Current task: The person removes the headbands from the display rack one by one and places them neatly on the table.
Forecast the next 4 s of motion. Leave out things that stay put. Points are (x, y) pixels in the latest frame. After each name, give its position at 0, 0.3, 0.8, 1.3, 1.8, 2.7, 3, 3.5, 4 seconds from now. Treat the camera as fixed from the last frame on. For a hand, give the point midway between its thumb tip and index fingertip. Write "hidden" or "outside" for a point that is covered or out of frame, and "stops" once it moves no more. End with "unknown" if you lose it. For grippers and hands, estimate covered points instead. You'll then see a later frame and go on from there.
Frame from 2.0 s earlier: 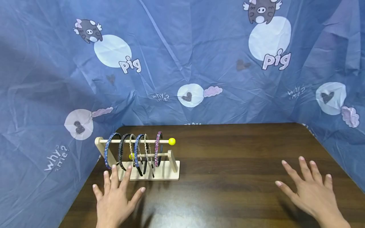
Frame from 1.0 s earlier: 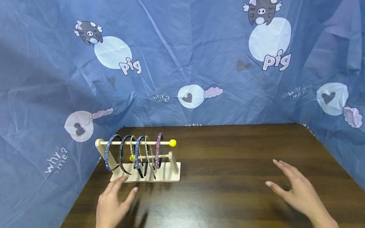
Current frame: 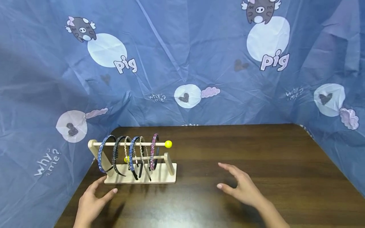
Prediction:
pink rhinestone headband: (154, 151) (154, 151) (154, 151) (154, 151) (154, 151) (154, 151) (155, 154) (157, 147) (160, 145)
right hand: (214, 172) (202, 173) (186, 171) (174, 170) (167, 168) (155, 168) (155, 169) (157, 163) (159, 160)

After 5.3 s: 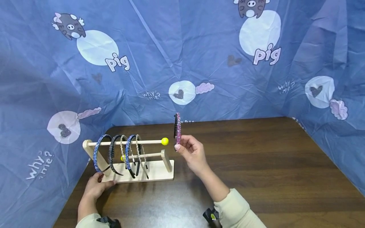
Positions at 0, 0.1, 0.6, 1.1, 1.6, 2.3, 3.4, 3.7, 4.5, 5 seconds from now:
pink rhinestone headband: (178, 130) (180, 130) (186, 130) (188, 132) (191, 135) (190, 138) stops
right hand: (175, 142) (177, 141) (182, 140) (183, 142) (185, 142) (183, 148) (182, 145) (180, 145) (168, 156) (155, 161)

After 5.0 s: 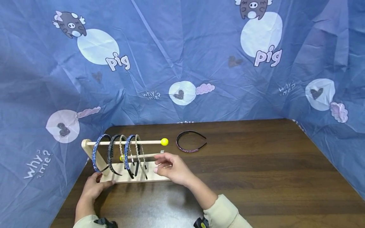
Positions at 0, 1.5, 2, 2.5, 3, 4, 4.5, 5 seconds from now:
thin gold beaded headband: (140, 154) (141, 152) (144, 144) (142, 144) (147, 139) (182, 125) (196, 124) (206, 127)
right hand: (155, 162) (143, 165) (148, 162) (152, 160) (159, 156) (182, 143) (193, 141) (202, 141)

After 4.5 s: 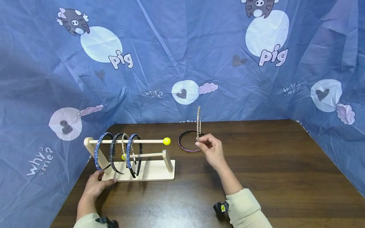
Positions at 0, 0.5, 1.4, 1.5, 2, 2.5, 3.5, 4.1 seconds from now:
thin gold beaded headband: (198, 124) (209, 127) (219, 134) (220, 133) (223, 136) (225, 139) stops
right hand: (195, 141) (205, 141) (215, 144) (216, 144) (220, 145) (222, 147) (219, 143) (206, 142)

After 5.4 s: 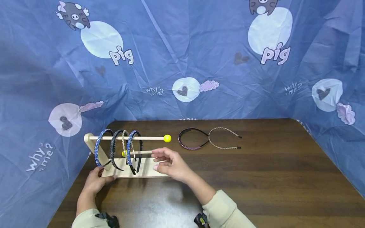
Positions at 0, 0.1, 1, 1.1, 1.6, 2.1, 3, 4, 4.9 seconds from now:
blue rhinestone headband: (132, 150) (132, 150) (132, 150) (132, 150) (135, 145) (146, 137) (158, 129) (193, 121) (220, 122)
right hand: (154, 158) (151, 158) (133, 163) (132, 163) (138, 158) (149, 155) (161, 150) (194, 139) (218, 138)

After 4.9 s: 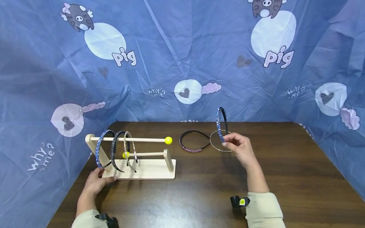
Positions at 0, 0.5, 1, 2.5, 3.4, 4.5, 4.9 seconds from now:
blue rhinestone headband: (221, 125) (237, 127) (249, 130) (258, 142) (251, 144) stops
right hand: (220, 141) (234, 141) (246, 144) (258, 153) (249, 153) (235, 144) (218, 144)

